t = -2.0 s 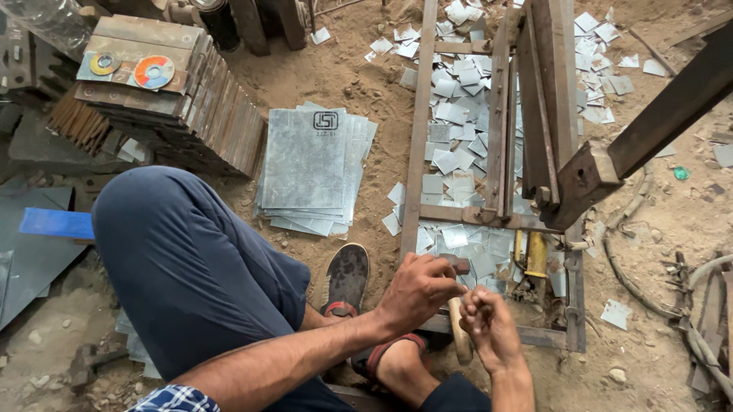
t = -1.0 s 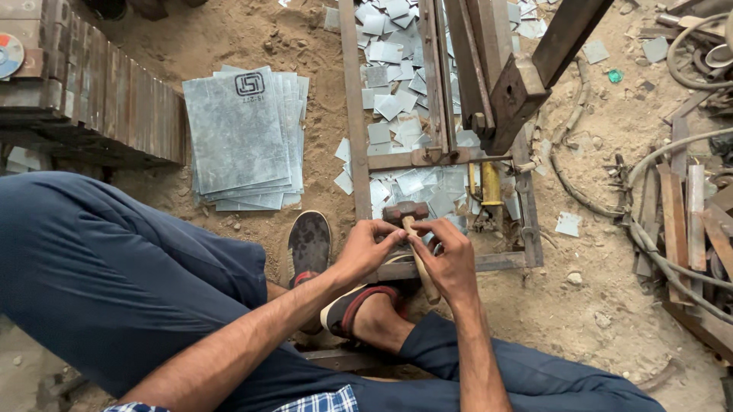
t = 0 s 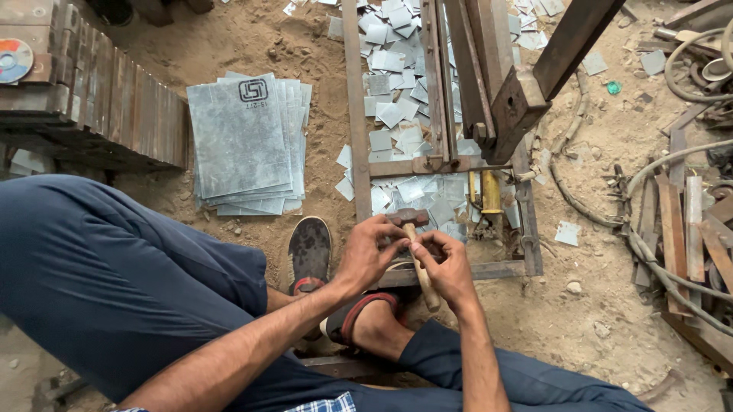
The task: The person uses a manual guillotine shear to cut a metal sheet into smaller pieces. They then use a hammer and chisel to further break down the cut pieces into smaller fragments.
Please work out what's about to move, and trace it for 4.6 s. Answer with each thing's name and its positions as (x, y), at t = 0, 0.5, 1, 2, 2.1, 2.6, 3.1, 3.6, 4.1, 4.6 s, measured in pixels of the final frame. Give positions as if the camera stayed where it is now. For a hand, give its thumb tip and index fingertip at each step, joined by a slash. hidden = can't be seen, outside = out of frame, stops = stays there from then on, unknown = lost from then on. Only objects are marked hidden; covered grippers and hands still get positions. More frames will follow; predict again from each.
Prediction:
thin metal wire: (410, 240) (421, 242) (411, 240) (415, 240) (419, 240) (435, 249) (394, 206) (406, 238) stops
left hand: (407, 242)/(406, 236) (413, 248)/(419, 241) (406, 239)/(405, 235) (411, 242)/(409, 236) (414, 252)/(417, 240) (418, 267)/(428, 258) (392, 208)/(390, 207) (405, 238)/(407, 238) (409, 239)/(413, 232) (409, 239)/(407, 244)
right hand: (413, 246)/(413, 248) (427, 246)/(422, 252) (414, 243)/(416, 244) (420, 244)/(417, 247) (430, 245)/(425, 249) (438, 253)/(423, 253) (491, 234)/(488, 239) (474, 239)/(480, 224) (413, 248)/(414, 238) (415, 245)/(418, 234)

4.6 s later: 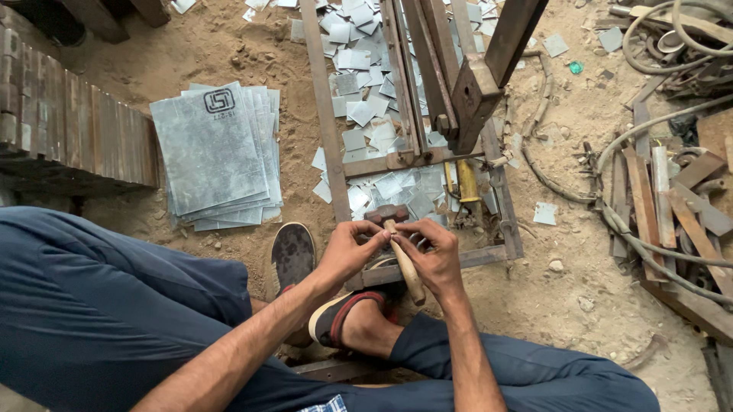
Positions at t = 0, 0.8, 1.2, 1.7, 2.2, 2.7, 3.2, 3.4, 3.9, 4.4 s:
wooden-handled hammer: (400, 250) (400, 250) (400, 250) (400, 250) (397, 242) (401, 243) (401, 241) (400, 240) (384, 221) (352, 225)
thin metal wire: (389, 235) (391, 231) (385, 228) (378, 226) (355, 218) (356, 222) (370, 226) (364, 228) (338, 222) (338, 220)
left hand: (388, 233)/(387, 239) (387, 235)/(386, 231) (385, 230)/(382, 229) (377, 227)/(378, 225) (357, 222)/(357, 220) (358, 226)/(354, 215) (371, 230)/(365, 217) (364, 231)/(357, 213) (337, 222)/(328, 212) (338, 221)/(322, 206)
right hand: (394, 238)/(395, 227) (397, 234)/(399, 232) (442, 234)/(445, 235) (420, 236)/(428, 225) (394, 264)/(406, 227) (397, 262)/(409, 230) (395, 263)/(406, 230) (398, 260)/(406, 229) (399, 254)/(395, 216) (386, 254)/(361, 222)

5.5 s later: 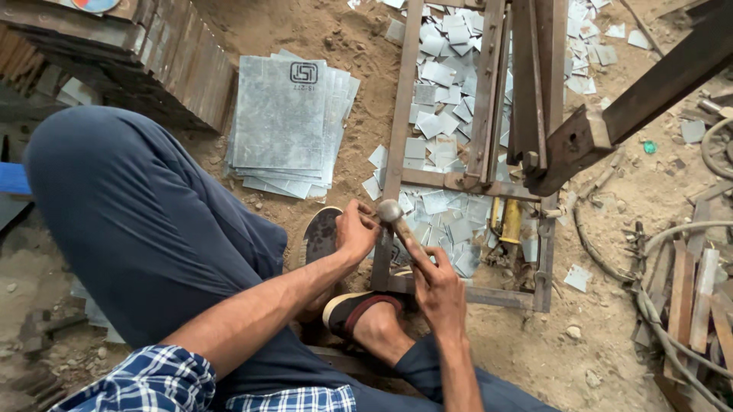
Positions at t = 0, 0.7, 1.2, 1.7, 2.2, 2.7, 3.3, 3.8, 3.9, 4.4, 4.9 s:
wooden-handled hammer: (408, 240) (415, 238) (406, 238) (410, 242) (419, 245) (416, 246) (412, 239) (428, 243) (434, 240) (408, 239) (412, 246)
left hand: (376, 228)/(367, 213) (379, 227)/(368, 213) (380, 228)/(376, 223) stops
right hand: (416, 264)/(412, 237) (418, 269)/(416, 241) (411, 265)/(407, 238) (417, 268)/(412, 240) (421, 270)/(419, 240) (420, 271)/(418, 243) (418, 265)/(416, 233) (426, 266)/(431, 236) (431, 264)/(439, 235) (414, 268)/(408, 236) (414, 271)/(413, 241)

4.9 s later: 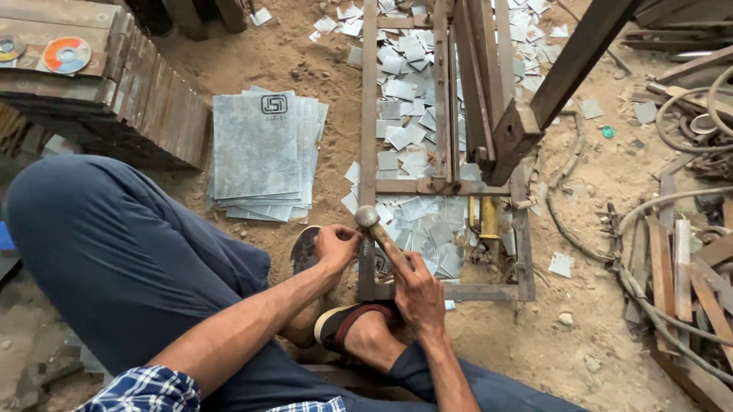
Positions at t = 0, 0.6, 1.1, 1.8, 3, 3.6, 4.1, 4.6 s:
wooden-handled hammer: (387, 245) (386, 241) (385, 240) (389, 238) (419, 236) stops
left hand: (359, 236)/(356, 235) (358, 231)/(356, 234) (358, 233)/(356, 233) (357, 233)/(355, 233) (364, 221)/(361, 224) (370, 224)/(363, 228) (368, 227)/(366, 223) (354, 227)/(356, 222)
right hand: (394, 270)/(387, 241) (396, 267)/(388, 238) (397, 267)/(388, 241) (399, 265)/(391, 237) (426, 263)/(422, 243) (427, 261)/(423, 241) (428, 261)/(425, 240) (427, 264)/(433, 239)

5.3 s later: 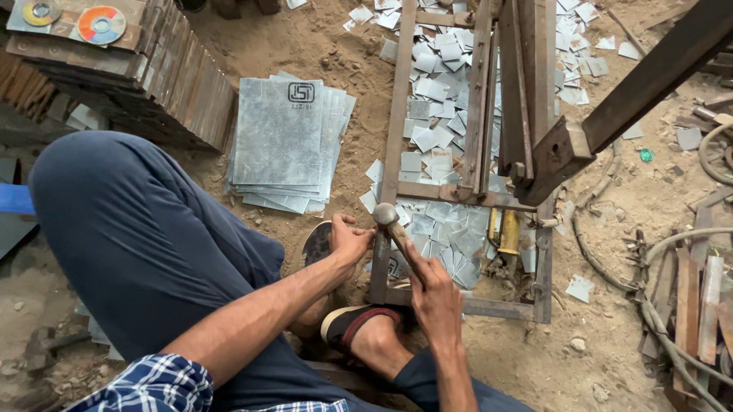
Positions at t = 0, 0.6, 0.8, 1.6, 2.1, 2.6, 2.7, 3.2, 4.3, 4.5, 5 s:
wooden-handled hammer: (403, 243) (420, 242) (422, 241) (418, 247) (396, 241) (430, 242) (426, 241) (405, 242) (446, 264) stops
thin metal wire: (377, 229) (378, 230) (379, 228) (378, 228) (374, 229) (379, 228) (379, 228) (372, 230) (430, 259) stops
left hand: (373, 232)/(352, 220) (372, 233)/(350, 220) (374, 233)/(350, 220) (373, 232)/(351, 221) (370, 232)/(352, 222) (373, 232)/(355, 222) (373, 232)/(355, 222) (367, 231)/(354, 221) (415, 253)/(422, 256) (418, 252)/(424, 256) (429, 263)/(428, 257)
right hand: (412, 271)/(411, 239) (419, 271)/(424, 242) (421, 270)/(428, 239) (424, 270)/(426, 244) (406, 270)/(406, 241) (428, 271)/(437, 244) (426, 270)/(434, 242) (413, 273)/(411, 241) (436, 276)/(443, 256) (436, 270)/(442, 259) (441, 264)/(443, 261)

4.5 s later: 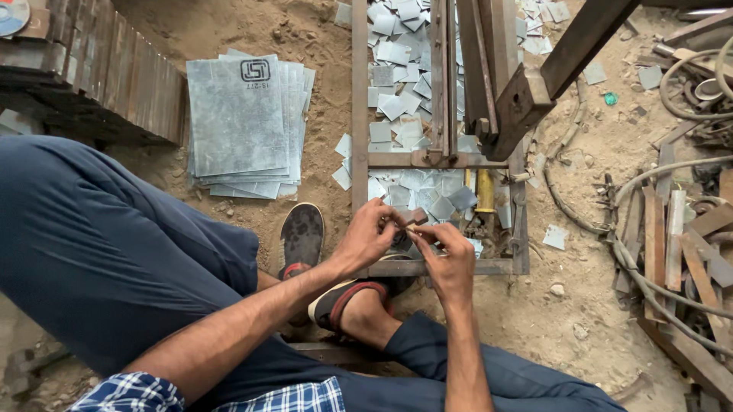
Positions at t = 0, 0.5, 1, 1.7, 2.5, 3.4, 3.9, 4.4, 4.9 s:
left hand: (395, 221)/(402, 224) (407, 231)/(405, 225) (407, 226)/(409, 226) (402, 219)/(400, 220) (397, 223)/(398, 222) (404, 230)/(407, 231) (407, 238)/(406, 231) (407, 234)/(406, 227) (407, 231)/(404, 227)

